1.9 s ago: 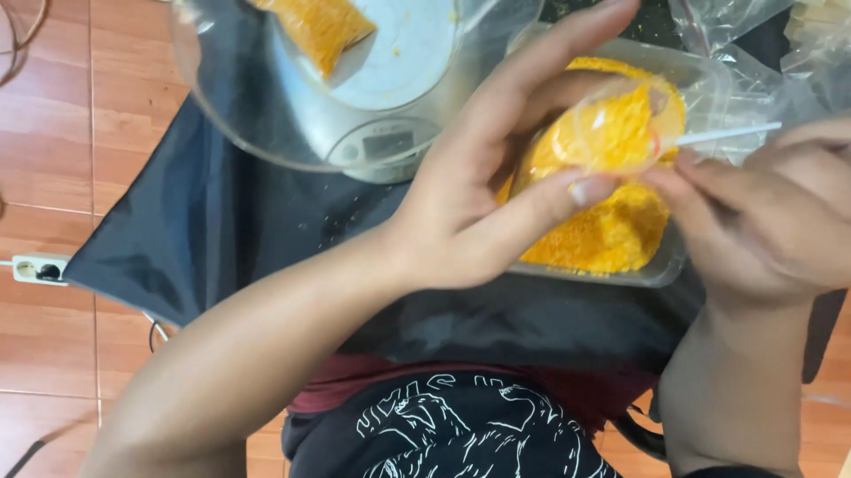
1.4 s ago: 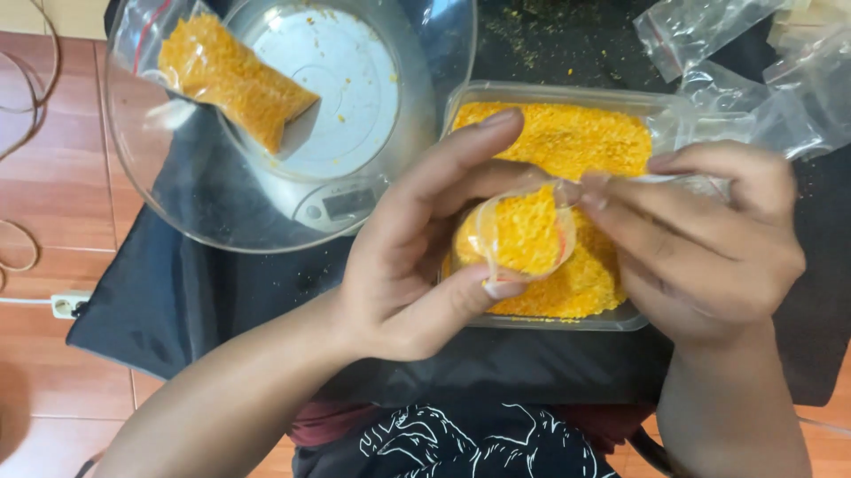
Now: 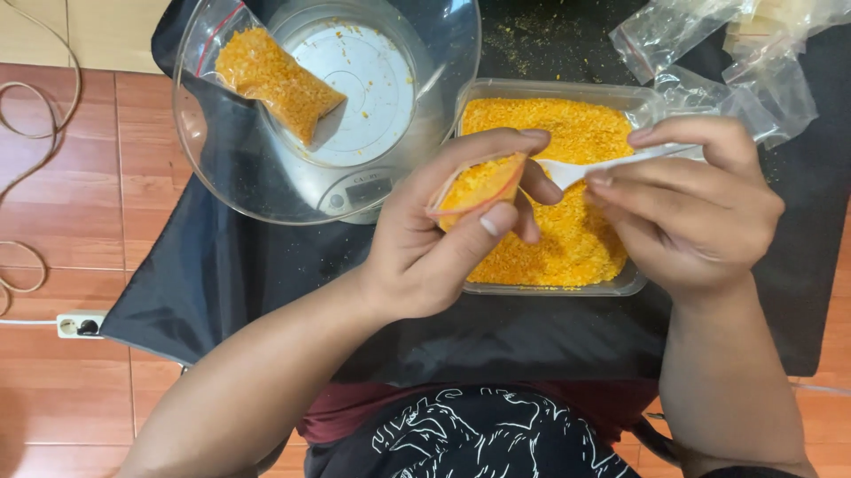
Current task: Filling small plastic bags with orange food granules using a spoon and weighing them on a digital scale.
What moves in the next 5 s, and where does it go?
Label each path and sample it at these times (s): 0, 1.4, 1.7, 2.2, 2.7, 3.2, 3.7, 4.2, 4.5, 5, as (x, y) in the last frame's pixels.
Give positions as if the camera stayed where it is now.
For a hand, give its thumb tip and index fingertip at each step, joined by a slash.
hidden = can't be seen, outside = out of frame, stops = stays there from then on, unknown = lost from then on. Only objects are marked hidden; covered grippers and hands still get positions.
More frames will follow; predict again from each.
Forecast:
small zip bag of orange granules: (479, 190) (455, 171) (458, 174) (466, 175) (534, 233) (533, 210) (527, 210) (536, 209) (541, 211) (524, 205)
white plastic spoon: (618, 162) (625, 169) (691, 165) (635, 157) (700, 150) (703, 181) (661, 264) (691, 158) (686, 162) (677, 163)
left hand: (505, 207)/(536, 142) (498, 178)/(509, 114) (500, 190)/(513, 120) (436, 204)/(519, 118) (544, 294)/(561, 156) (557, 241)/(540, 154) (555, 229)/(532, 145) (559, 231)/(543, 151) (566, 250)/(546, 147) (556, 244)/(532, 133)
right hand: (594, 184)/(593, 185) (637, 169)/(634, 136) (774, 156)/(737, 132) (653, 134)/(622, 143) (822, 116)/(756, 142) (838, 159)/(789, 168) (733, 334)/(678, 280) (844, 183)/(774, 174) (769, 159)/(722, 156) (742, 156)/(698, 153)

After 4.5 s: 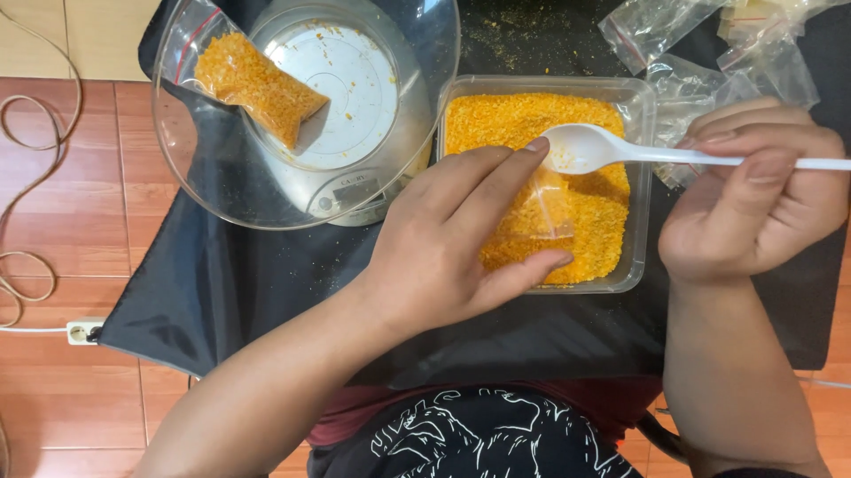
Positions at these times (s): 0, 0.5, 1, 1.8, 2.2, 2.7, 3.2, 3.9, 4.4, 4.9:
small zip bag of orange granules: (535, 212) (516, 207) (506, 218) (458, 260) (470, 270) (478, 283) (469, 245) (493, 236) (546, 232) (563, 251)
white plastic spoon: (685, 157) (677, 159) (664, 162) (694, 173) (658, 173) (631, 167) (638, 164) stops
left hand: (561, 252)/(537, 148) (550, 246)/(521, 133) (544, 251)/(516, 178) (533, 247)/(487, 240) (529, 251)/(493, 253) (553, 281)/(514, 263) (535, 253)/(500, 219) (489, 255)/(509, 203) (538, 254)/(553, 188) (531, 265)/(565, 204)
right hand: (769, 153)/(721, 150) (741, 150)/(697, 147) (715, 148)/(673, 152) (841, 175)/(769, 183) (693, 151)/(658, 165) (642, 151)/(604, 161) (741, 71)/(734, 59) (595, 125)/(639, 108) (657, 106)/(672, 104) (664, 276)/(658, 194)

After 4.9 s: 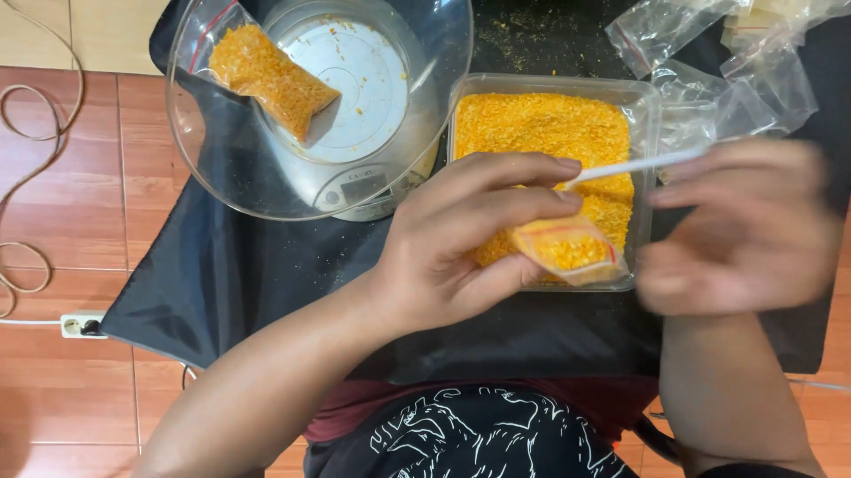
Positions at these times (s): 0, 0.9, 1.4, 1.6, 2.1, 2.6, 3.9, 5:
small zip bag of orange granules: (568, 248) (581, 257) (576, 257) (571, 248) (569, 227) (588, 199) (612, 233) (606, 238)
left hand: (537, 261)/(570, 204) (583, 301)/(585, 221) (581, 289)/(592, 220) (584, 291)/(588, 208) (560, 240)/(574, 219) (510, 203)/(535, 185) (546, 207)/(591, 172) (559, 223)/(578, 181)
right hand: (664, 277)/(659, 198) (552, 276)/(554, 206) (556, 283)/(554, 211) (557, 283)/(556, 207) (552, 256)/(571, 205) (584, 225)/(606, 195) (587, 218)/(616, 177) (578, 238)/(601, 180)

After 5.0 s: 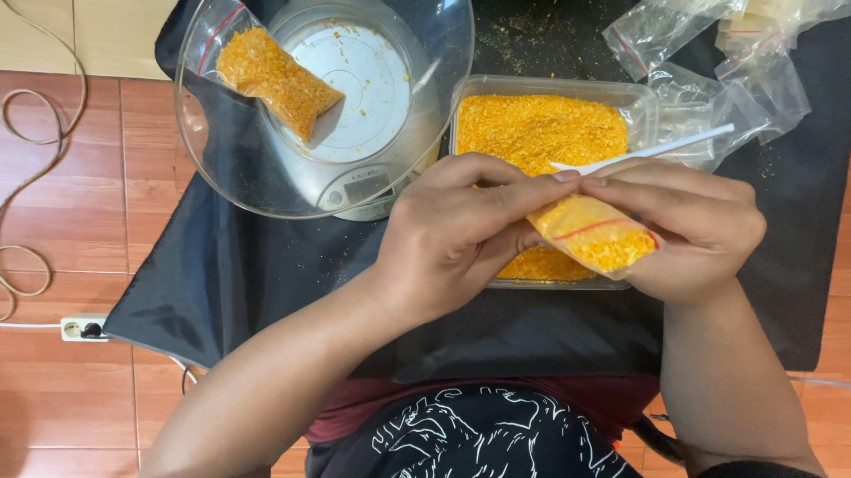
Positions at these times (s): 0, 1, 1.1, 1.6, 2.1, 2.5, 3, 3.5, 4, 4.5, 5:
small zip bag of orange granules: (594, 234) (586, 227) (590, 222) (589, 223) (580, 221) (634, 178) (628, 184) (596, 235) (584, 231) (583, 232) (588, 219)
left hand: (548, 220)/(565, 178) (551, 232)/(567, 180) (568, 252)/(570, 183) (570, 253)/(574, 180) (561, 245)/(563, 181) (536, 205)/(549, 180) (545, 215)/(543, 195) (550, 240)/(568, 197) (542, 227)/(565, 189) (543, 226)/(566, 188) (551, 235)/(569, 186)
right hand: (568, 234)/(590, 178) (592, 250)/(587, 183) (597, 232)/(590, 190) (595, 234)/(588, 191) (548, 237)/(573, 190) (608, 194)/(634, 186) (612, 199)/(634, 177) (575, 244)/(589, 193) (572, 239)/(586, 174) (568, 246)/(587, 176) (561, 241)/(582, 171)

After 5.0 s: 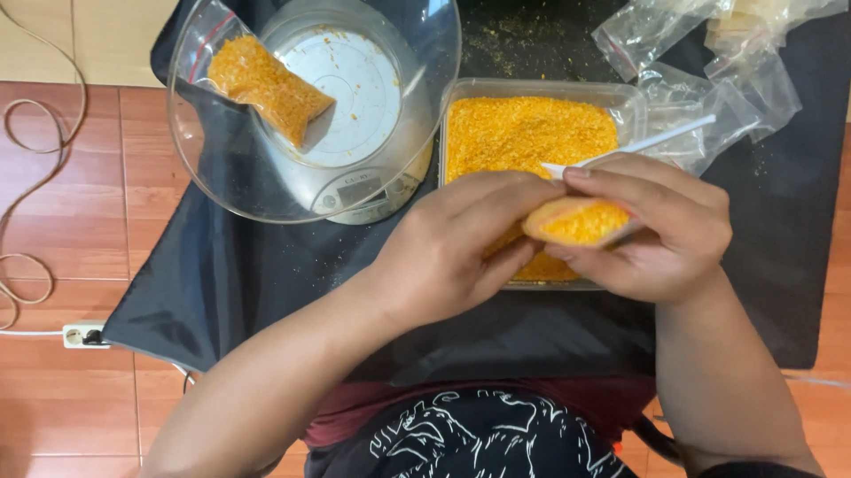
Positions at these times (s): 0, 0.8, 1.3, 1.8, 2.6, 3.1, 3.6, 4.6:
small zip bag of orange granules: (578, 222) (584, 220) (576, 224) (589, 216) (594, 216) (596, 216) (585, 211) (566, 200)
left hand: (542, 238)/(558, 189) (536, 239)/(550, 168) (528, 222)/(553, 176) (516, 225)/(555, 169) (501, 220)/(555, 170) (499, 217)/(554, 172) (531, 218)/(555, 171) (520, 230)/(551, 161)
right hand: (552, 244)/(572, 174) (565, 235)/(576, 177) (548, 236)/(571, 174) (562, 234)/(579, 176) (561, 236)/(584, 184) (563, 240)/(594, 186) (559, 235)/(583, 180) (552, 221)/(575, 175)

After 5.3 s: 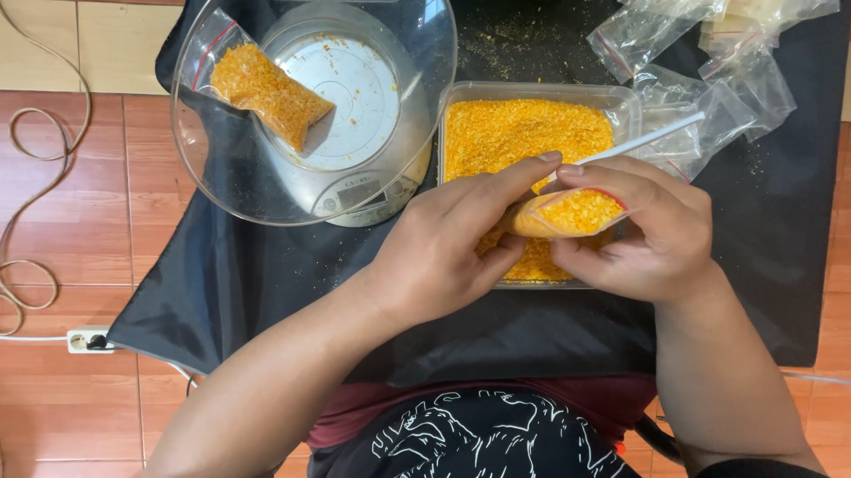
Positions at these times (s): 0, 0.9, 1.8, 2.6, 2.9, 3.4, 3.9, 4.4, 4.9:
small zip bag of orange granules: (569, 212) (571, 234) (578, 216) (273, 33) (279, 37) (292, 36) (308, 43) (293, 29) (293, 29)
left hand: (510, 232)/(549, 165) (518, 242)/(555, 173) (550, 246)/(557, 185) (280, 67)/(236, 26) (272, 56)/(239, 45) (292, 55)/(238, 13) (296, 46)/(235, 17) (281, 9)/outside (428, 132)/(450, 123)
right hand: (554, 214)/(572, 174) (547, 272)/(559, 192) (579, 239)/(578, 185) (596, 200)/(608, 164) (594, 200)/(607, 163) (591, 199)/(586, 177) (589, 206)/(586, 183) (707, 254)/(710, 223) (747, 95)/(788, 55)

